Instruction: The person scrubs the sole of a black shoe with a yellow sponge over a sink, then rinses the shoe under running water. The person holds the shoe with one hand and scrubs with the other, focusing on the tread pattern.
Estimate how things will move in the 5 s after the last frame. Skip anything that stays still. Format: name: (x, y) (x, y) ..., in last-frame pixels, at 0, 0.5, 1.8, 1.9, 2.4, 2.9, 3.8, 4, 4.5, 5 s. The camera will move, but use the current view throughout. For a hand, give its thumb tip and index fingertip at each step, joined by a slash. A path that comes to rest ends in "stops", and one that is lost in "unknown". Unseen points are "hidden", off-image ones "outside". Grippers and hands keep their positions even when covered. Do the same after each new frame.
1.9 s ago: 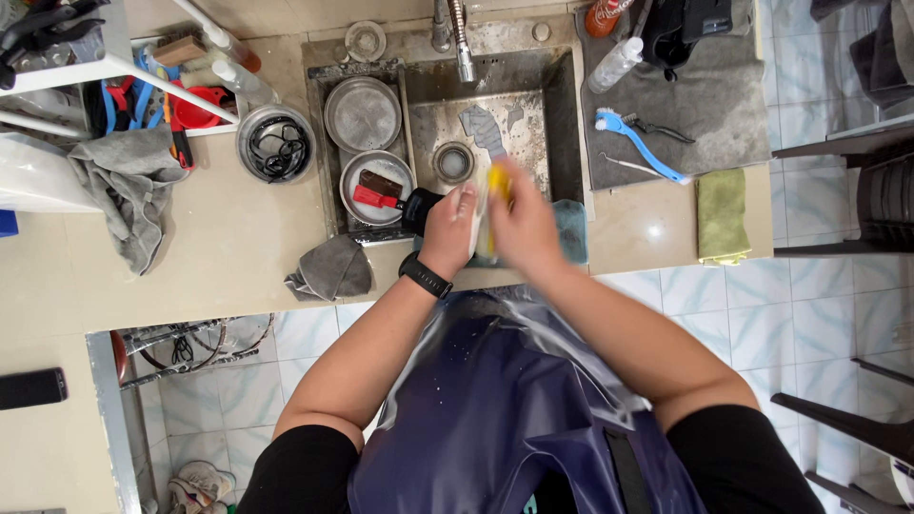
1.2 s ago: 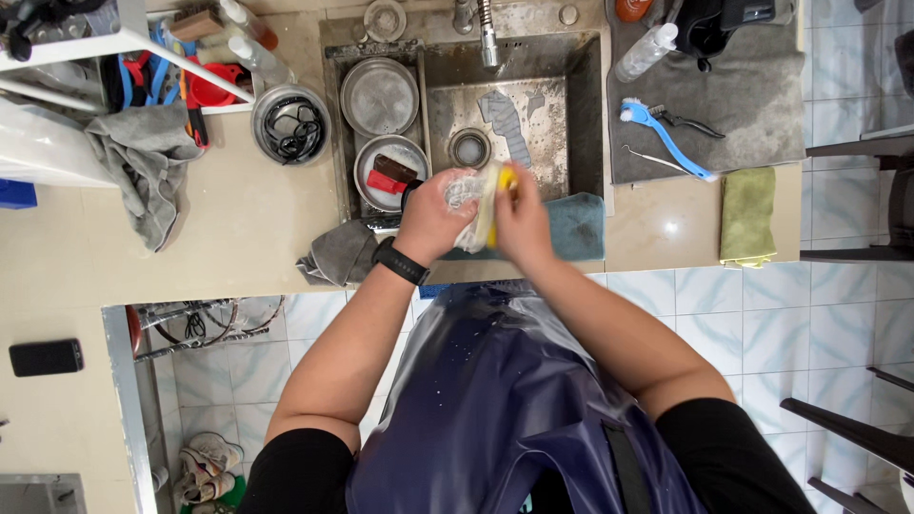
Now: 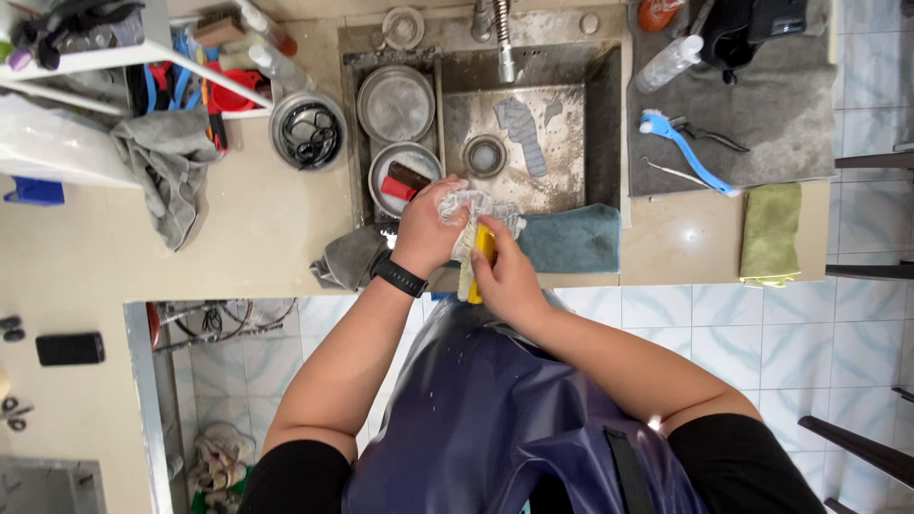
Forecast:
black shoe with gray sole: (471, 218) (468, 231) (424, 238) (447, 251) (461, 238) (467, 234) (457, 256) (464, 253) (467, 259) (464, 262)
yellow scrub brush: (478, 260) (515, 202) (514, 243) (557, 235) (483, 205) (489, 223) (454, 243) (446, 246) (501, 185) (506, 183)
left hand: (474, 207)/(467, 181) (473, 222)/(466, 193) (406, 253)/(394, 224) (426, 261)/(415, 231) (453, 232)/(446, 205) (464, 213)/(451, 194) (407, 262)/(434, 234) (432, 254)/(441, 236) (443, 271)/(418, 262) (433, 285)/(417, 270)
right hand: (487, 233)/(493, 199) (509, 199)/(515, 177) (512, 265)/(519, 238) (544, 246)/(558, 215) (482, 231)/(482, 182) (488, 233)/(490, 187) (458, 263)/(447, 220) (457, 269)/(441, 222) (495, 196)/(495, 165) (499, 193)/(502, 170)

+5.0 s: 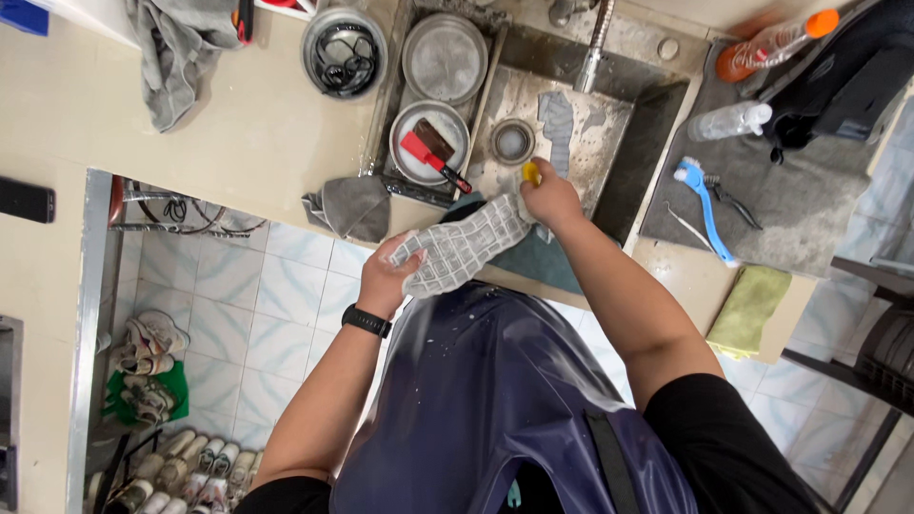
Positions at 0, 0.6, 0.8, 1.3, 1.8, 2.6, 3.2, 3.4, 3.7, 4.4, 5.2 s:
black shoe with gray sole: (463, 244) (457, 248) (457, 244) (456, 241) (455, 240) (473, 238) (480, 232) (479, 234) (471, 221) (562, 143) (563, 172)
yellow scrub brush: (530, 180) (525, 218) (522, 204) (528, 208) (515, 216) (485, 230) (541, 154) (467, 84) (454, 64) (447, 53) (447, 53)
flexible metal faucet: (600, 29) (600, 29) (600, 29) (600, 29) (600, 29) (600, 29) (600, 29) (600, 29) (600, 29) outside outside
left hand: (425, 257)/(414, 236) (409, 250)/(398, 235) (412, 249)/(403, 232) (409, 247)/(401, 232) (415, 237)/(409, 221) (441, 200)/(465, 196) (469, 245)/(451, 201) (461, 238)/(448, 205) (455, 224)/(441, 188) (570, 148)/(549, 110) (559, 124)/(551, 121)
right hand: (520, 187)/(530, 165) (523, 224)/(529, 191) (520, 213)/(521, 179) (528, 224)/(527, 190) (515, 228)/(513, 195) (480, 245)/(483, 199) (528, 167)/(543, 129) (470, 104)/(481, 51) (452, 84)/(470, 37) (589, 45)/(586, 33) (607, 171)/(590, 174)

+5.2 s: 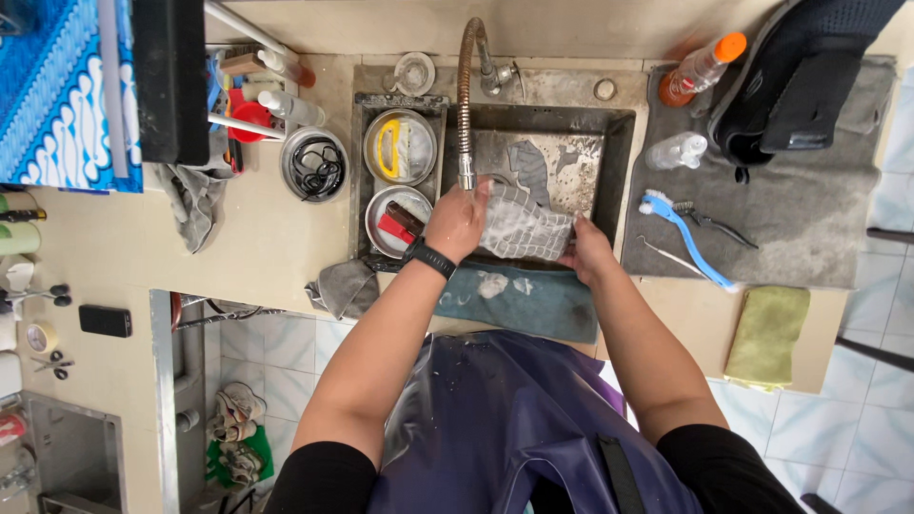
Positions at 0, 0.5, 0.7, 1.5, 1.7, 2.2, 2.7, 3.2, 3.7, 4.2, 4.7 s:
black shoe with gray sole: (524, 228) (523, 215) (518, 226) (440, 224) (411, 228) (412, 213) (526, 204) (526, 223) (510, 205) (418, 219) (478, 207)
left hand: (490, 198)/(486, 195) (475, 172)/(482, 172) (456, 188)/(467, 184) (332, 185)/(354, 181) (295, 193)/(317, 186) (290, 192)/(308, 186) (465, 171)/(474, 161) (492, 162)/(502, 167) (475, 220)/(468, 186) (364, 240)/(351, 211) (436, 246)/(421, 211)
right hand: (578, 213)/(566, 216) (589, 208)/(577, 207) (585, 208)/(575, 207) (520, 207)/(517, 207) (493, 206)/(488, 207) (504, 179)/(503, 182) (598, 180)/(580, 191) (579, 223)/(561, 226) (574, 206)/(570, 209) (499, 191)/(500, 192) (556, 180)/(553, 185)

